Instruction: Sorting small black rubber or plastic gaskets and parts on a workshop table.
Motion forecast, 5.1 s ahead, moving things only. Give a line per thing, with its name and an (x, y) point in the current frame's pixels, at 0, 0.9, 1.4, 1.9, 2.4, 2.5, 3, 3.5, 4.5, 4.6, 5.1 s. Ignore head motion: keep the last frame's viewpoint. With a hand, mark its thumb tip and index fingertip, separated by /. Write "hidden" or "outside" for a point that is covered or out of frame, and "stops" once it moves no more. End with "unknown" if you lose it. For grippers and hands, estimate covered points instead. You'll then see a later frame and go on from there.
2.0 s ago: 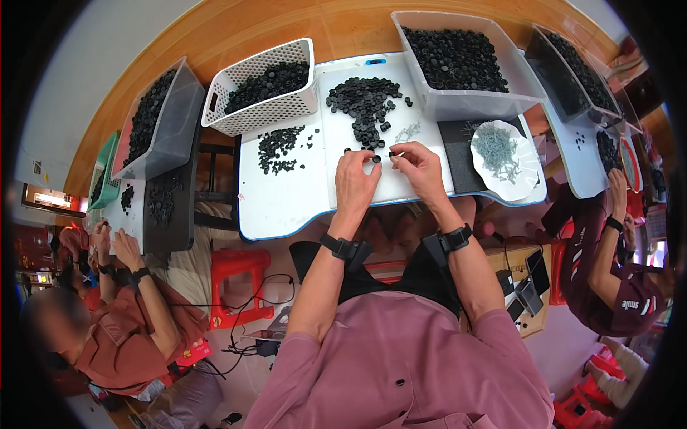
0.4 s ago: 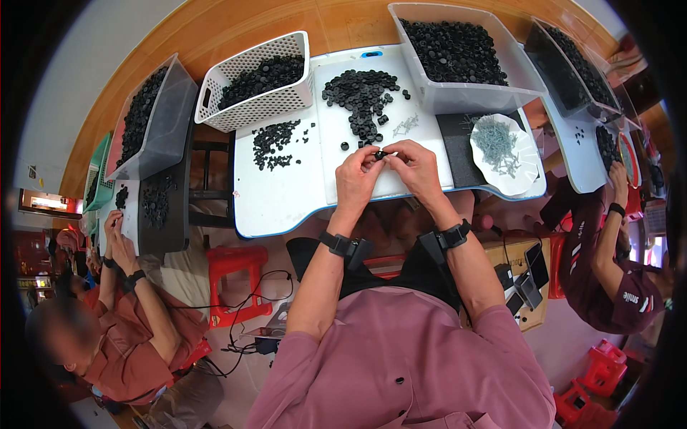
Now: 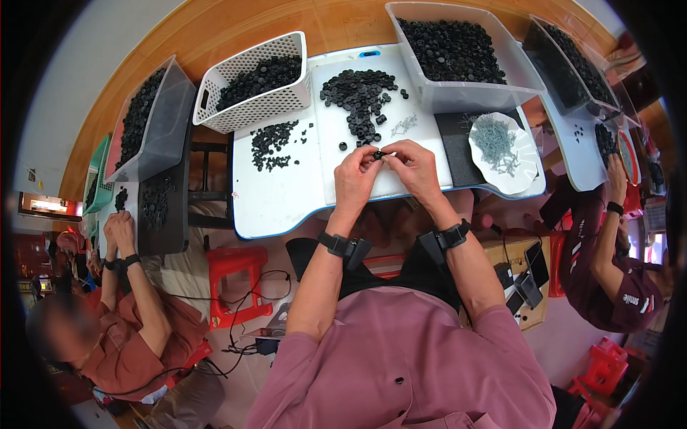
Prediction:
left hand: (380, 161)/(374, 148) (382, 160)/(375, 149) (382, 162)/(376, 151) (379, 163)/(374, 151) (377, 157)/(375, 151) (377, 158)/(375, 152) (380, 162)/(377, 151) (378, 161)/(375, 151) (360, 153)/(355, 140) (360, 154)/(356, 142) (363, 155)/(358, 145)
right hand: (386, 157)/(385, 149) (385, 156)/(385, 150) (388, 156)/(386, 151) (386, 162)/(379, 156) (388, 159)/(386, 151) (395, 149)/(395, 142) (395, 137)/(396, 130) (393, 137)/(396, 136) (399, 133)/(398, 126) (401, 134)/(400, 127) (402, 153)/(400, 146)

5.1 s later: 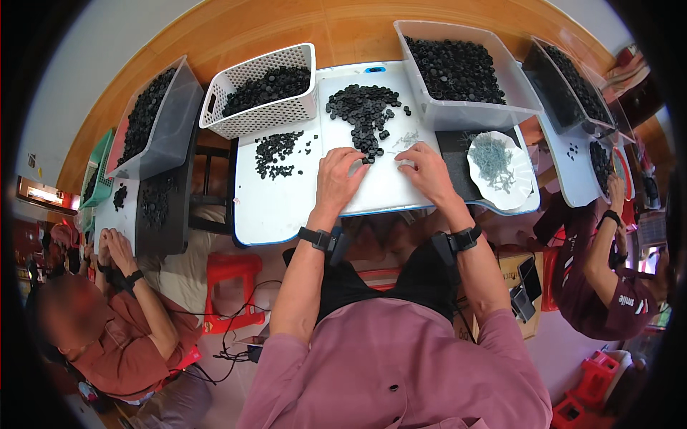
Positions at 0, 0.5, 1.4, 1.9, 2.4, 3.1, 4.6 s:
small grey pin: hidden (399, 151) (392, 151) (392, 152) (385, 161) stops
small black plastic insert: hidden hidden (348, 139) (347, 141) (378, 163) stops
left hand: (365, 168)/(361, 158) (365, 167)/(362, 156) (348, 144)/(353, 137) (349, 148)/(346, 141) (376, 169)/(375, 161) (384, 169)/(379, 161) (383, 171)/(380, 160)
right hand: (403, 167)/(401, 160) (399, 152)/(397, 149) (398, 154)/(397, 150) (396, 156)/(395, 151) (389, 160)/(387, 158) stops

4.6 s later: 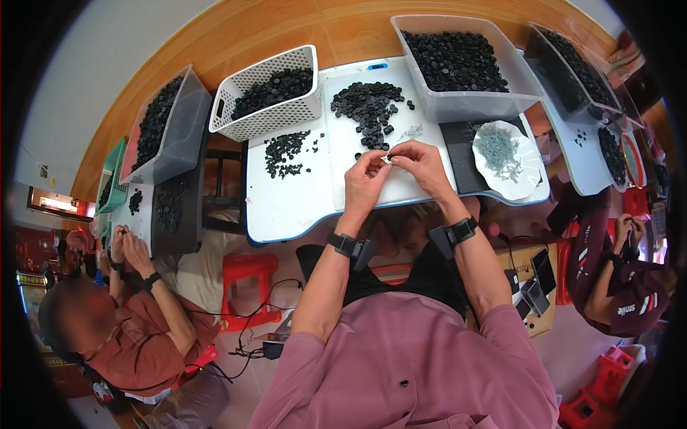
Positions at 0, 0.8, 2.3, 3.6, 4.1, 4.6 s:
small grey pin: (388, 159) (399, 150) (390, 163) hidden hidden hidden
left hand: (389, 166)/(385, 155) (376, 166)/(370, 153) (385, 171)/(378, 158) stops

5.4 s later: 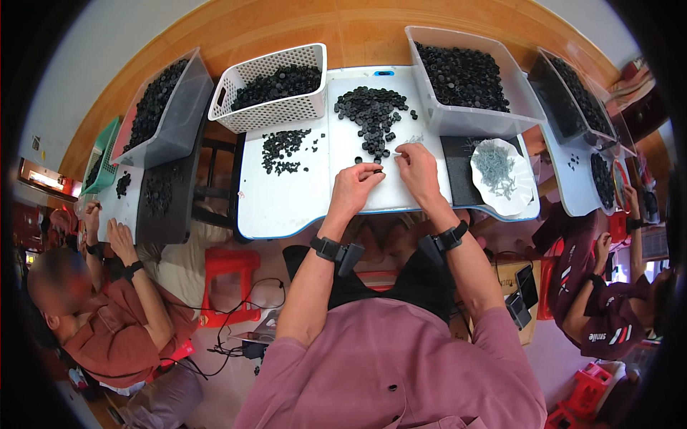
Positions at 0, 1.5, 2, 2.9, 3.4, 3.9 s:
small grey pin: hidden (402, 149) (402, 151) (389, 165) stops
left hand: (382, 176)/(379, 170) (353, 162)/(349, 145) (359, 139)/(355, 129) (381, 171)/(379, 162) stops
right hand: (400, 157)/(399, 151) (408, 152)/(405, 149) (407, 155)/(404, 151) (393, 165)/(389, 158) (393, 166)/(392, 159) (393, 164)/(392, 163)

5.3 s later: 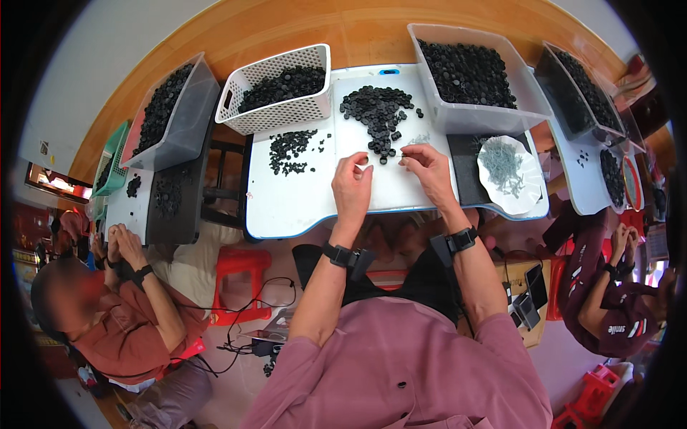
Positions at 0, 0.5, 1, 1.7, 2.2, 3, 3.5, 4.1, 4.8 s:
black round plastic cap: (363, 161) (380, 164) (387, 169) (386, 171) (386, 171) (385, 172) (381, 173) stops
small grey pin: (405, 156) (401, 159) (396, 167) hidden hidden hidden hidden hidden hidden
small black plastic insert: (403, 154) (398, 158) (391, 167) hidden hidden hidden hidden hidden hidden
left hand: (371, 170)/(365, 156) (385, 172)/(380, 159) (388, 177)/(383, 164) (385, 179)/(384, 164) (385, 179)/(383, 165) (386, 179)/(382, 168) stops
right hand: (404, 161)/(401, 155) (402, 163)/(400, 155) (394, 170)/(392, 163) (395, 171)/(392, 164) (394, 171)/(392, 165) (394, 173)/(391, 168) (394, 175)/(390, 171) (391, 179)/(385, 168) (418, 151)/(419, 148)

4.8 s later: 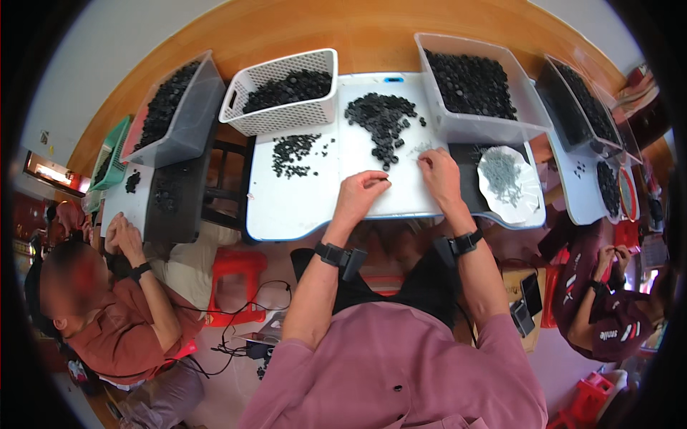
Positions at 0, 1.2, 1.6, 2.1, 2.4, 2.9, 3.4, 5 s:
small black plastic insert: hidden hidden (371, 153) (369, 161) (382, 173) (387, 180) stops
small grey pin: hidden hidden hidden (414, 164) (414, 165) (398, 181) stops
left hand: (387, 184)/(385, 179) (374, 158)/(373, 147) (373, 158)/(368, 152) (369, 165)/(364, 156) (383, 179)/(379, 169) (390, 186)/(384, 176) stops
right hand: (421, 162)/(423, 158) (420, 164)/(421, 160) (418, 165)/(420, 162) (417, 166)/(417, 163) (417, 167)/(418, 163) (401, 181)/(403, 180) (402, 183)/(403, 180) (396, 184)/(398, 179)

